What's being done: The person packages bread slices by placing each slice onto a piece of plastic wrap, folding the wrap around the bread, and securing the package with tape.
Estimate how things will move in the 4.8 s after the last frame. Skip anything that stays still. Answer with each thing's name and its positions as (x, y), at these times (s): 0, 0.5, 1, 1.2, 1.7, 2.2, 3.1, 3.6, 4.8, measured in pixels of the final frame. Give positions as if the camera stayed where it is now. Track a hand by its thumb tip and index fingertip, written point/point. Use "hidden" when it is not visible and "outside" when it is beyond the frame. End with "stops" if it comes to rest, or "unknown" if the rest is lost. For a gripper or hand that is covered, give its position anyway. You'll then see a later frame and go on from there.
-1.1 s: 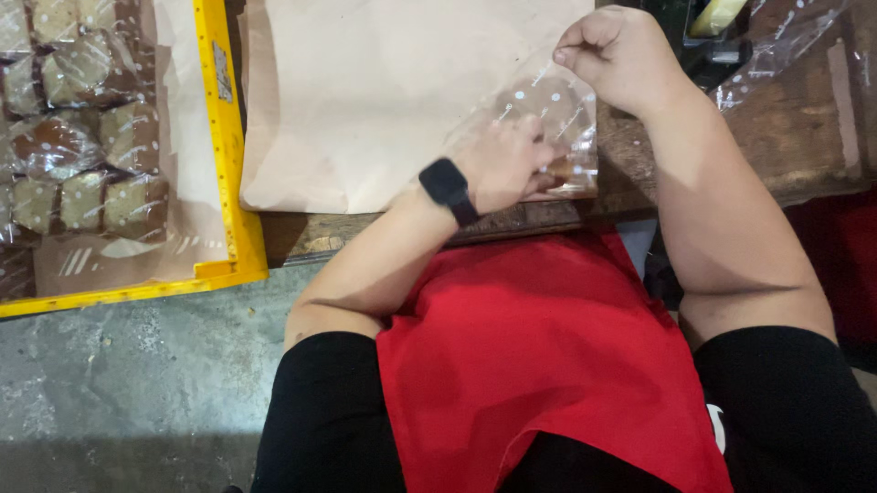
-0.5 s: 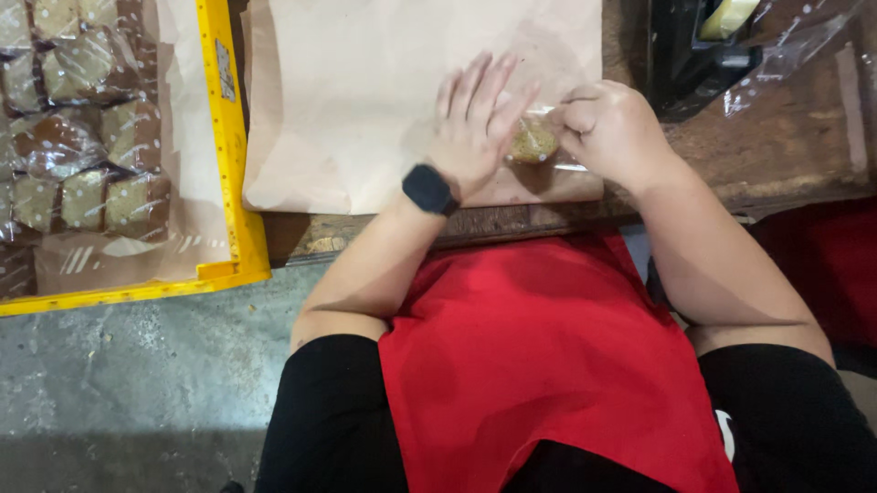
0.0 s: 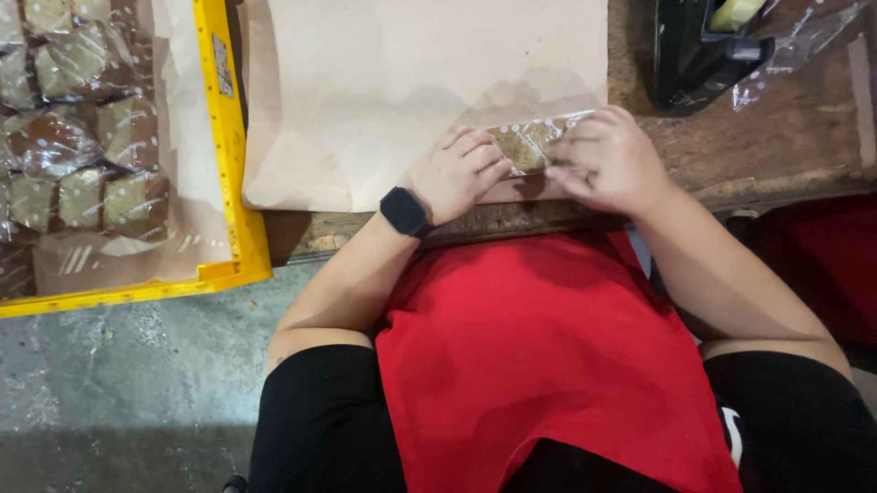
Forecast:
clear plastic wrap with white dots: (537, 140) (534, 143) (532, 145) (533, 147) (535, 150) (535, 156) (539, 130) (544, 121) (542, 132)
left hand: (490, 179)/(504, 164) (526, 159)/(524, 129) (479, 143)/(498, 114) (482, 140)/(491, 119) (510, 117)/(505, 80) (495, 161)/(501, 153) (497, 184)/(512, 161) (499, 184)/(516, 163) (501, 190)/(519, 170)
right hand: (548, 168)/(549, 151) (546, 150)/(542, 126) (552, 124)/(558, 120) (555, 120)/(562, 117) (550, 119)/(562, 117) (563, 143)/(555, 136) (605, 126)/(622, 119) (646, 144)/(653, 148) (579, 128)/(577, 133)

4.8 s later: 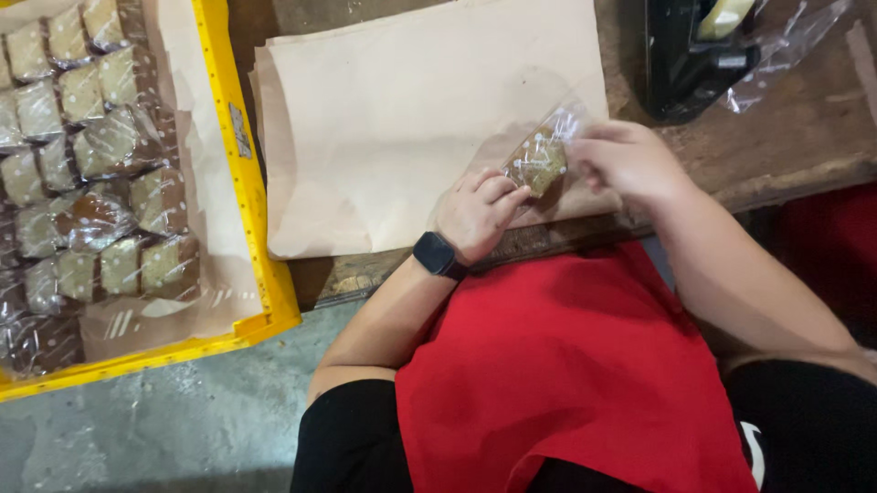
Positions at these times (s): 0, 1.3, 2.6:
bread slice: (537, 164) (549, 169) (554, 179)
clear plastic wrap with white dots: (544, 151) (550, 157) (553, 174)
left hand: (511, 209)/(526, 189) (543, 183)/(543, 161) (544, 168)/(546, 158)
right hand: (579, 142)/(578, 147) (564, 180)/(571, 159) (562, 162)/(566, 160)

